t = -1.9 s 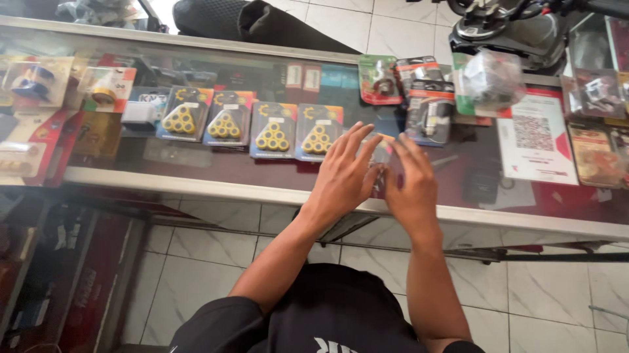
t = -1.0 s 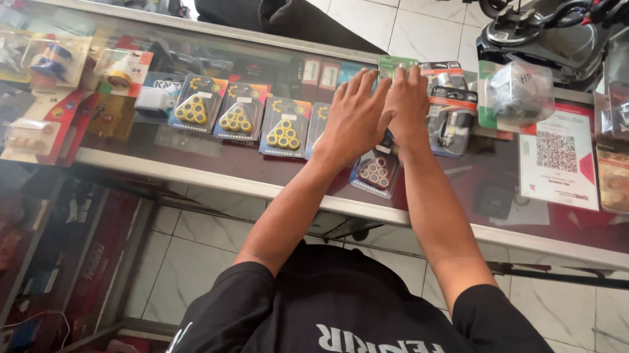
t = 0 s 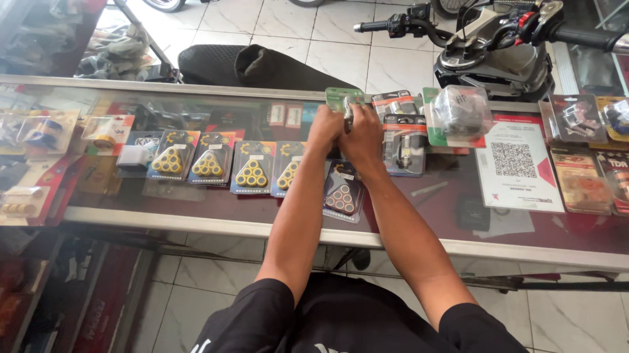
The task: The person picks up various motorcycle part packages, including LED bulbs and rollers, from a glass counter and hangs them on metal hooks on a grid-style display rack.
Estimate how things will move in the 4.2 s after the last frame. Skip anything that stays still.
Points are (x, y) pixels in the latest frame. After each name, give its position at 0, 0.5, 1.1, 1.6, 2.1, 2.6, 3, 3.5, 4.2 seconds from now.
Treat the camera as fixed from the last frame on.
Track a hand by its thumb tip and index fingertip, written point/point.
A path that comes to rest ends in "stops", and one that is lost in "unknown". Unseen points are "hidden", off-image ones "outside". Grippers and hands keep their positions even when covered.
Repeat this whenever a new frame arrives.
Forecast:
green LED bulb package: (346, 110) (351, 96) (398, 194) outside outside outside outside outside outside
left hand: (339, 113)/(330, 112) (325, 99)/(327, 98) (345, 148)/(353, 144) (383, 221)/(375, 229) (412, 268)/(412, 273) (470, 318)/(465, 320) outside outside outside
right hand: (338, 122)/(351, 103) (354, 96)/(356, 88) (392, 143)/(405, 113) (433, 227)/(454, 196) (463, 292)/(493, 269) outside/(517, 344) outside outside outside

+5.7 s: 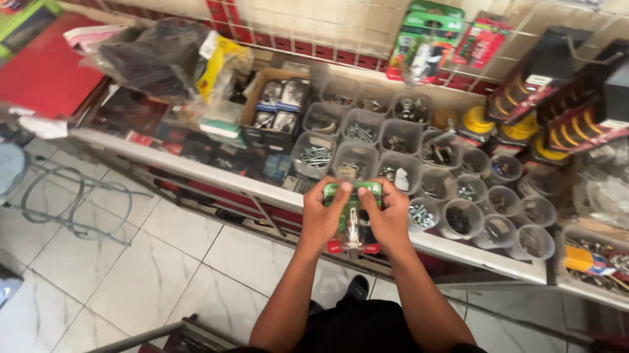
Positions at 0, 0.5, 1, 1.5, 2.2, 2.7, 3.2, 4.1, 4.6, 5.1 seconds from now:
green LED bulb package: (354, 219) (395, 195) (413, 179) (403, 156) (402, 138) (417, 103) (423, 68) (422, 60) stops
left hand: (349, 189)/(348, 192) (421, 160)/(417, 160) (445, 139)/(440, 139) (430, 107)/(427, 109) (427, 83)/(422, 85) (435, 35)/(429, 38) (439, 4)/(436, 2) (420, 42)/(409, 29) (413, 50)/(405, 36) (412, 56)/(403, 43)
right hand: (361, 191)/(361, 191) (426, 163)/(426, 162) (450, 142)/(449, 142) (436, 112)/(435, 112) (434, 89)/(433, 90) (455, 47)/(454, 48) (455, 11)/(456, 14) (436, 55)/(452, 38) (435, 61)/(445, 47) (440, 67)/(446, 58)

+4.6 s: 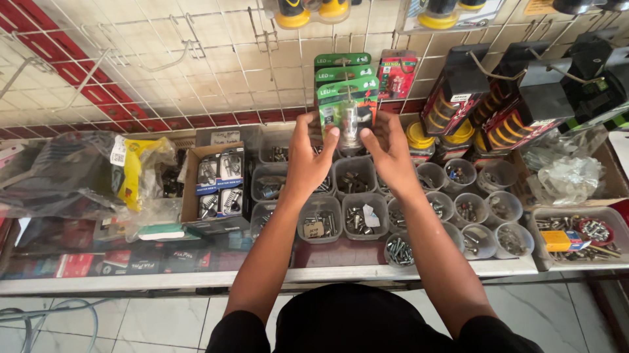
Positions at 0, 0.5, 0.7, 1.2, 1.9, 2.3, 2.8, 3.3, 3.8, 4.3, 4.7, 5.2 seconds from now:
green LED bulb package: (348, 114) (350, 112) (350, 109) (358, 128) (358, 128) (358, 128) (358, 128) hidden hidden hidden hidden hidden
left hand: (336, 130)/(323, 115) (337, 134)/(323, 121) (334, 136)/(318, 120) (315, 164)/(302, 145) (267, 223)/(253, 194) (285, 278)/(263, 252) outside outside outside outside outside unknown
right hand: (363, 132)/(368, 113) (370, 133)/(373, 119) (374, 132)/(372, 121) (361, 170)/(368, 153) (273, 231)/(275, 198) (291, 288)/(282, 252) outside outside outside outside outside unknown

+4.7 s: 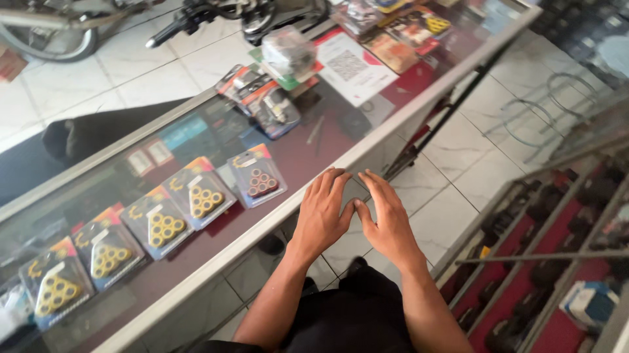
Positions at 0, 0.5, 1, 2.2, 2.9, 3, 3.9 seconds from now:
black and orange LED bulb package: (272, 110) (272, 110) (272, 110) (262, 127) (337, 145) (354, 149) (453, 209)
left hand: (353, 203)/(349, 173) (345, 190)/(337, 159) (302, 152)/(273, 132) (272, 146)/(221, 142) (313, 148)/(312, 153) (329, 152)/(329, 151) (434, 185)/(427, 190)
right hand: (358, 201)/(363, 173) (352, 186)/(350, 158) (313, 150)/(308, 123) (285, 143)/(278, 122) (340, 138)/(336, 124) (353, 142)/(350, 129) (446, 205)/(446, 196)

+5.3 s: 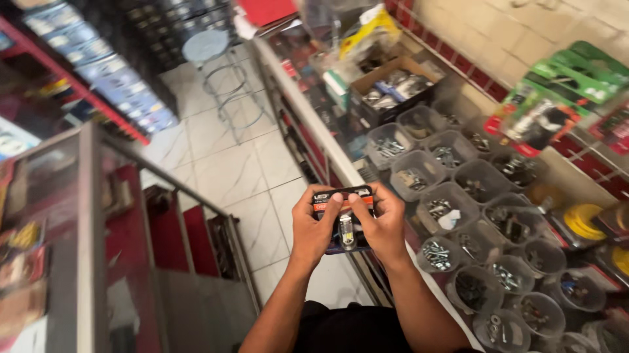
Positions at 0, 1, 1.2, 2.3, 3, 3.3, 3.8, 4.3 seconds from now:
black and orange LED bulb package: (345, 220) (334, 128) (339, 118) outside outside outside outside outside
left hand: (339, 195)/(337, 197) (335, 107)/(337, 111) (339, 96)/(340, 100) outside outside outside outside outside
right hand: (352, 197)/(354, 197) (349, 114)/(352, 114) (355, 104)/(357, 107) outside outside outside outside outside

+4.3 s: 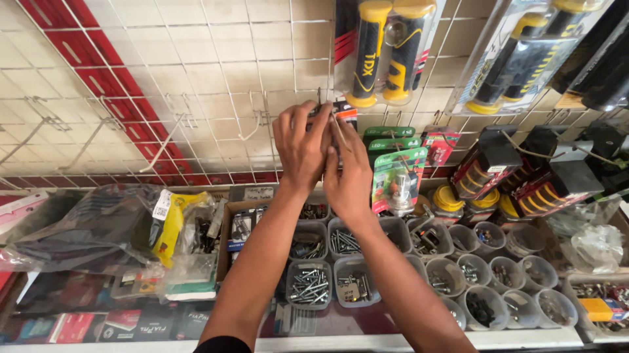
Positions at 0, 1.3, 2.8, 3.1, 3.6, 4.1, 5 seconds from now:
black and orange LED bulb package: (334, 129) (339, 134) (379, 156) (379, 156) hidden hidden hidden
left hand: (330, 124)/(330, 106) (326, 122)/(329, 105) (372, 311)/(362, 279) outside/(334, 334) outside outside unknown
right hand: (334, 149)/(336, 122) (326, 158)/(342, 124) (385, 321)/(373, 284) outside/(345, 334) outside outside unknown

